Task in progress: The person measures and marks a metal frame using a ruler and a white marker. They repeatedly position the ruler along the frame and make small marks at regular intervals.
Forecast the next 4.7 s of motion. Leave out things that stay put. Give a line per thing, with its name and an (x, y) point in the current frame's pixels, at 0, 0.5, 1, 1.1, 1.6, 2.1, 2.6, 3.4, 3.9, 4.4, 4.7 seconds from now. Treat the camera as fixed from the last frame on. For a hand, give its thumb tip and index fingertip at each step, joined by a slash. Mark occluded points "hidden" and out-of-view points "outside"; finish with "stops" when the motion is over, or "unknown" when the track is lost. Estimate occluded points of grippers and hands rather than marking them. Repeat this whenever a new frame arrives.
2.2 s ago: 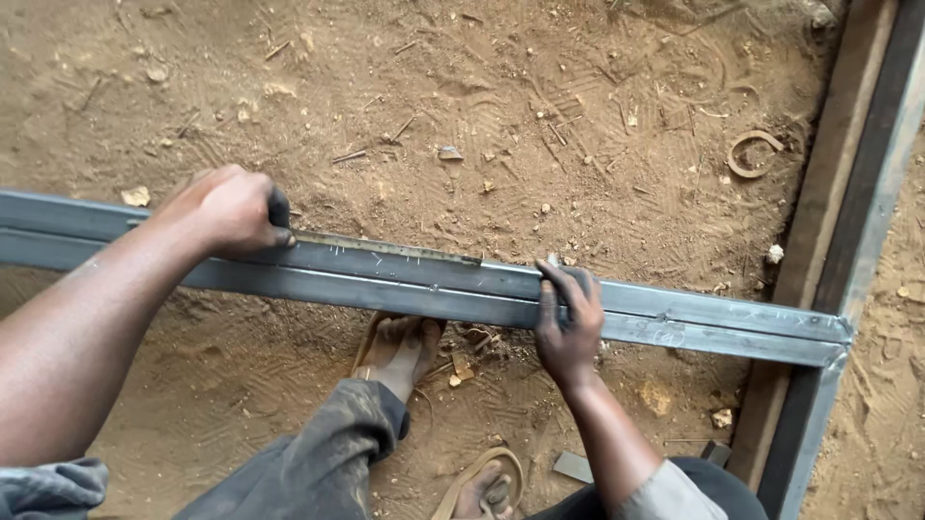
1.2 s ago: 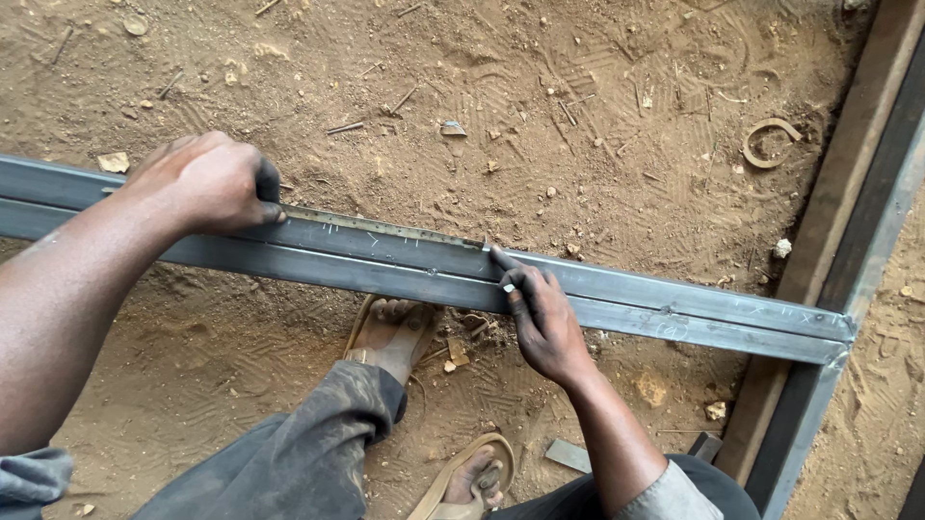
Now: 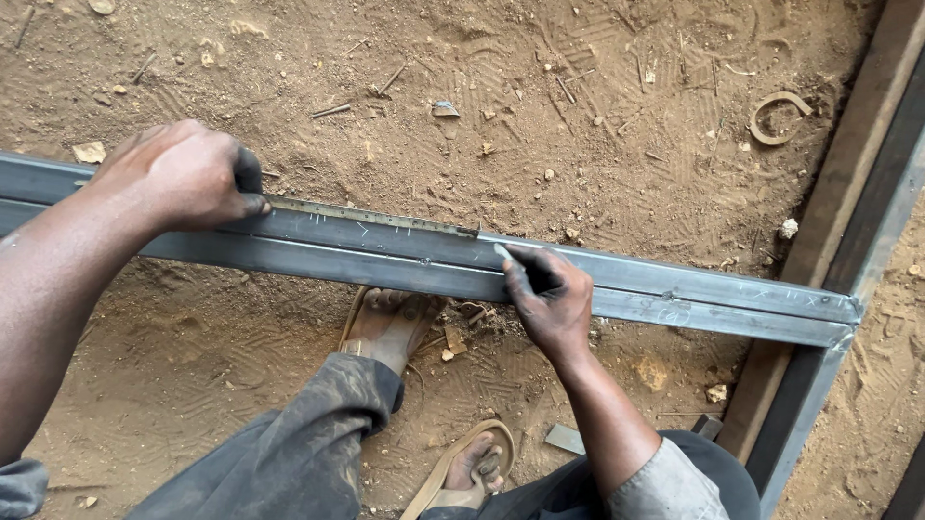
metal measuring tape (ruler): (338, 212) (338, 214) (339, 214) (341, 212) (434, 219) (448, 228) (422, 222) stops
white chalk marker: (502, 253) (482, 249) (485, 253) (496, 252) (479, 283) (482, 278) (482, 274) (502, 249) (504, 250) (504, 250) (501, 257)
left hand: (260, 212)/(250, 198) (259, 215)/(248, 198) (251, 212)/(246, 198) (251, 210)/(244, 197) (360, 214)/(351, 204) (373, 220)/(365, 213) (348, 218)/(339, 208) (350, 218)/(342, 211) (349, 218)/(338, 214) (353, 222)/(345, 215) (357, 222)/(351, 213)
right hand: (509, 262)/(510, 252) (487, 255)/(491, 250) (490, 259)/(498, 264) (502, 257)/(507, 257) (485, 287)/(494, 287) (489, 282)/(496, 279) (489, 278)/(499, 277) (505, 255)/(512, 250) (507, 257)/(514, 251) (504, 253)/(511, 255) (506, 267)/(513, 268)

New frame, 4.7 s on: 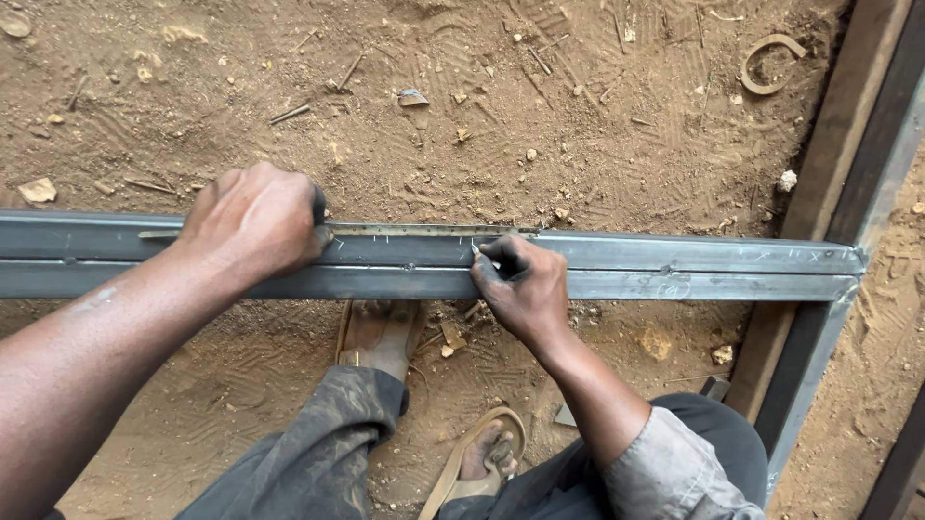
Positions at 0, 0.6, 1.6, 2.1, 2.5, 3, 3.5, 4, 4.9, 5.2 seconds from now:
metal measuring tape (ruler): (393, 230) (397, 233) (398, 230) (245, 127) (187, 204) (194, 301) (232, 345) (245, 406) (96, 374) (124, 264)
white chalk marker: (476, 251) (542, 245) (545, 252) (500, 261) (446, 291) (495, 249) (448, 273) (427, 246) (375, 278) (382, 285)
left hand: (316, 237)/(309, 227) (313, 239)/(304, 237) (324, 236)/(310, 229) (176, 186)/(147, 170) (150, 253)/(131, 235) (175, 328)/(163, 325) (218, 365)/(199, 373) (223, 435)/(198, 442) (99, 427)/(88, 427) (113, 289)/(74, 274)
right hand: (482, 262)/(489, 261) (546, 249)/(549, 252) (541, 252)/(554, 270) (505, 271)/(508, 253) (454, 301)/(453, 287) (496, 256)/(503, 253) (451, 280)/(458, 275) (424, 254)/(433, 251) (393, 289)/(384, 279) (401, 292)/(396, 284)

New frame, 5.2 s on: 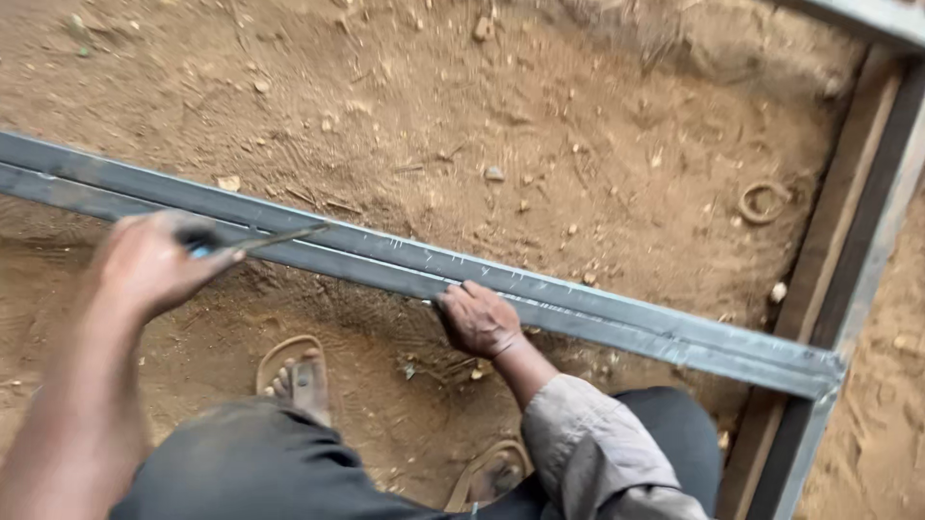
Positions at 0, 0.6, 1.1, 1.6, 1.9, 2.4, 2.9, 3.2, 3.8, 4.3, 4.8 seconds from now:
metal measuring tape (ruler): (253, 244) (329, 205) (324, 200) (329, 203) (331, 207) (333, 210) (336, 212) (336, 215) (320, 208) stops
white chalk marker: (429, 303) (414, 299) (444, 309) (439, 274) (436, 256) (432, 230) (434, 225) (401, 201) (406, 209) (427, 217) (436, 221)
left hand: (244, 259)/(217, 244) (303, 201)/(303, 193) (293, 196)/(298, 182) (298, 196)/(302, 183) (291, 191)/(301, 188) (294, 197)/(289, 192) (294, 193)/(292, 191) (293, 196)/(293, 195) (275, 196)/(274, 185) (274, 200)/(270, 181) (268, 196)/(266, 183)
right hand: (443, 312)/(440, 306) (427, 306)/(426, 291) (433, 331)/(446, 328) (475, 383)/(480, 383) (437, 308)/(446, 290) (427, 236)/(423, 232) (428, 234)/(422, 232) (406, 223)/(392, 205) (402, 231)/(396, 221) (408, 268)/(420, 219) (416, 261)/(432, 229)

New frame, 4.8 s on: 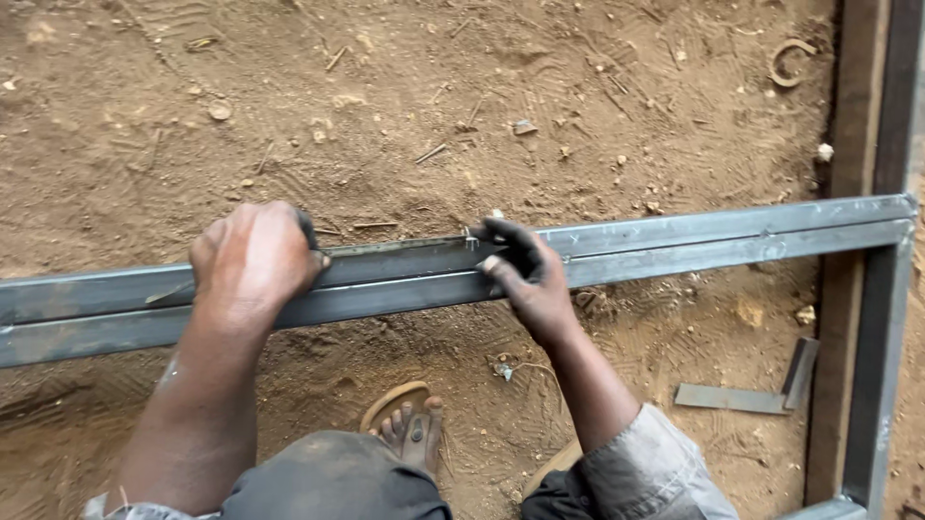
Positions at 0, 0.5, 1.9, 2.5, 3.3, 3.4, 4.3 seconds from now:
metal measuring tape (ruler): (369, 248) (370, 251) (375, 254) (374, 255) (300, 257) stops
white chalk marker: (496, 215) (415, 259) (406, 262) (406, 271) (440, 247) (441, 248) (406, 285)
left hand: (311, 253)/(298, 239) (303, 253)/(296, 247) (308, 251)/(308, 254) (309, 252)/(308, 255) (236, 272)/(224, 262) (235, 273)/(222, 261) (243, 278)/(221, 260)
right hand: (491, 264)/(491, 224) (418, 266)/(425, 257) (407, 267)/(414, 261) (407, 277)/(415, 275) (448, 251)/(443, 251) (447, 252)/(444, 253) (414, 290)/(416, 283)

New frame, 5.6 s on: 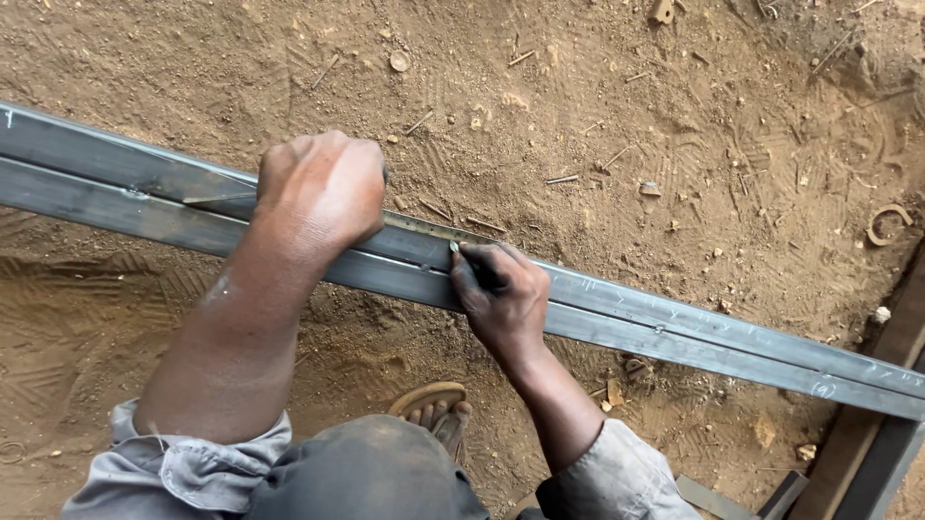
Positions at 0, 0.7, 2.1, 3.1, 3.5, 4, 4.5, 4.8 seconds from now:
metal measuring tape (ruler): (413, 225) (422, 224) (411, 221) (336, 198) stops
white chalk marker: (455, 248) (453, 252) (534, 234) (480, 234) (509, 236) (436, 277) (422, 269) (363, 280)
left hand: (355, 191)/(351, 194) (359, 187)/(352, 190) (369, 175)/(368, 162) (274, 195)/(259, 171) (277, 194)/(265, 173) (273, 195)/(269, 176) (279, 194)/(271, 172) (278, 189)/(269, 172)
right hand: (458, 256)/(464, 248) (456, 257)/(464, 254) (539, 237)/(540, 232) (486, 239)/(483, 243) (515, 241)/(508, 238) (439, 284)/(448, 278) (425, 277)/(431, 267) (374, 294)/(374, 274)

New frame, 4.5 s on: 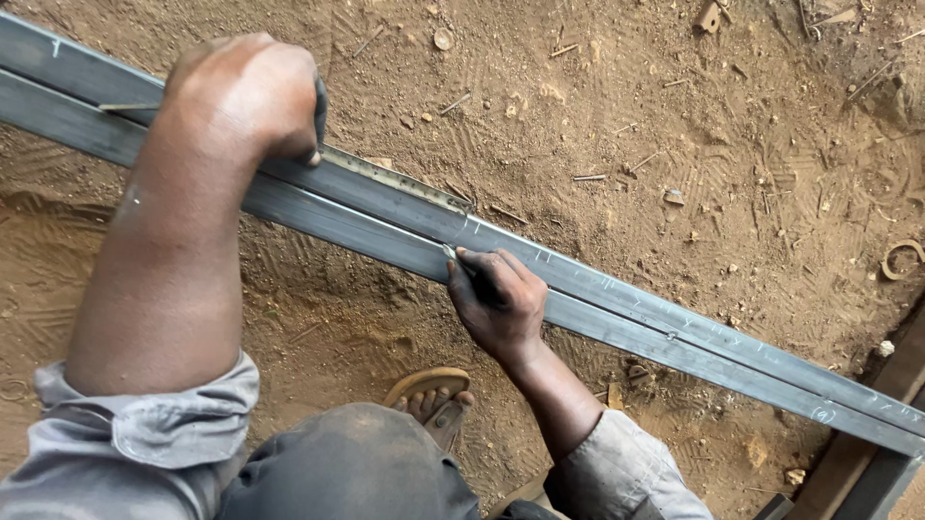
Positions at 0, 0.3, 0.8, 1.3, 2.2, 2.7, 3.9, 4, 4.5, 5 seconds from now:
metal measuring tape (ruler): (369, 170) (371, 170) (369, 176) (371, 178) (378, 178) (370, 166) (382, 157) (380, 155) (387, 161) (435, 273)
white chalk marker: (449, 253) (390, 258) (403, 207) (404, 214) (400, 210) (577, 275) (446, 206) (443, 205) (446, 362) (534, 369)
left hand: (309, 159)/(302, 135) (308, 153)/(300, 135) (306, 154)/(293, 134) (307, 157)/(296, 138) (309, 158)/(303, 139) (311, 149)/(306, 131) (325, 147)/(328, 130) (331, 144)/(327, 132) (329, 148)/(333, 132) (333, 346)/(325, 335)
right hand: (452, 261)/(459, 252) (399, 273)/(403, 252) (404, 214)/(417, 213) (407, 225)/(419, 228) (399, 221)/(409, 213) (573, 275)/(580, 278) (441, 226)/(452, 216) (433, 223)/(453, 226) (452, 375)/(459, 368) (541, 391)/(542, 377)

